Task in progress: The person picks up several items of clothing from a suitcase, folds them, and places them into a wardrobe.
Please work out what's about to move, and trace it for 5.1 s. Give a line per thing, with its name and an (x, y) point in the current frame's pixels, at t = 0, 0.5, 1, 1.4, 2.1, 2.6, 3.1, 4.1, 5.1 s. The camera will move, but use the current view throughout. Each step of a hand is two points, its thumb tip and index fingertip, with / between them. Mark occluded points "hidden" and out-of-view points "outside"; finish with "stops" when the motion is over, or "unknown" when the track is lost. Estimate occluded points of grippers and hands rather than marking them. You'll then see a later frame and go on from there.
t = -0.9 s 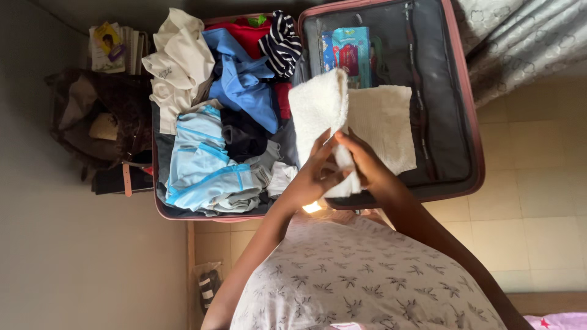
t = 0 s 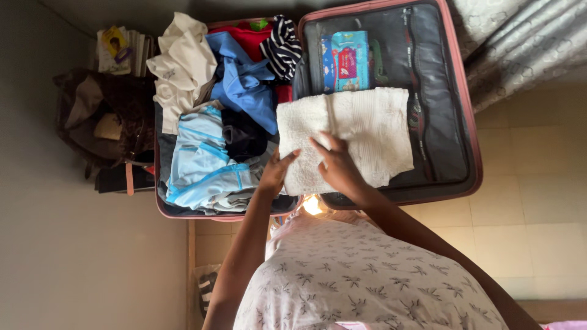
white towel: (341, 140) (359, 132) (373, 141) (383, 144) (422, 176) outside outside outside outside
left hand: (297, 152)/(295, 143) (364, 165)/(350, 127) (355, 141)/(340, 137) (381, 140)/(377, 133) (402, 148)/(414, 154) outside/(579, 200) outside outside outside
right hand: (328, 162)/(318, 134) (368, 137)/(363, 124) (392, 138)/(405, 122) (393, 141)/(406, 121) (468, 194)/(480, 167) outside outside outside outside

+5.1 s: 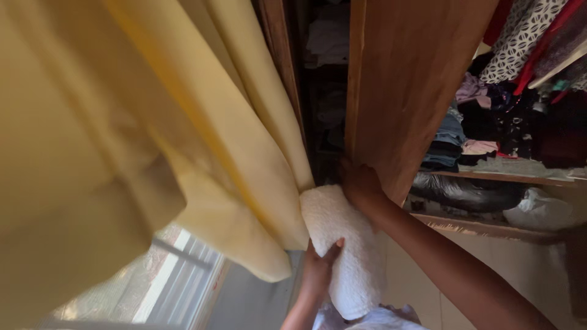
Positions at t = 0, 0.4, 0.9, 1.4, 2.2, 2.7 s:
white towel: (344, 250) (360, 250) (451, 271) (571, 252) (409, 185) (358, 155)
brown wooden wardrobe door: (408, 87) (433, 81) outside outside stops
left hand: (341, 241)/(323, 226) (349, 244)/(341, 231) (433, 264)/(425, 246) (551, 243)/(535, 232) (395, 183)/(397, 181) (343, 150)/(347, 154)
right hand: (343, 172)/(341, 162) (375, 188)/(372, 177) (515, 241)/(494, 214) outside (433, 176)/(422, 173) (369, 149)/(372, 134)

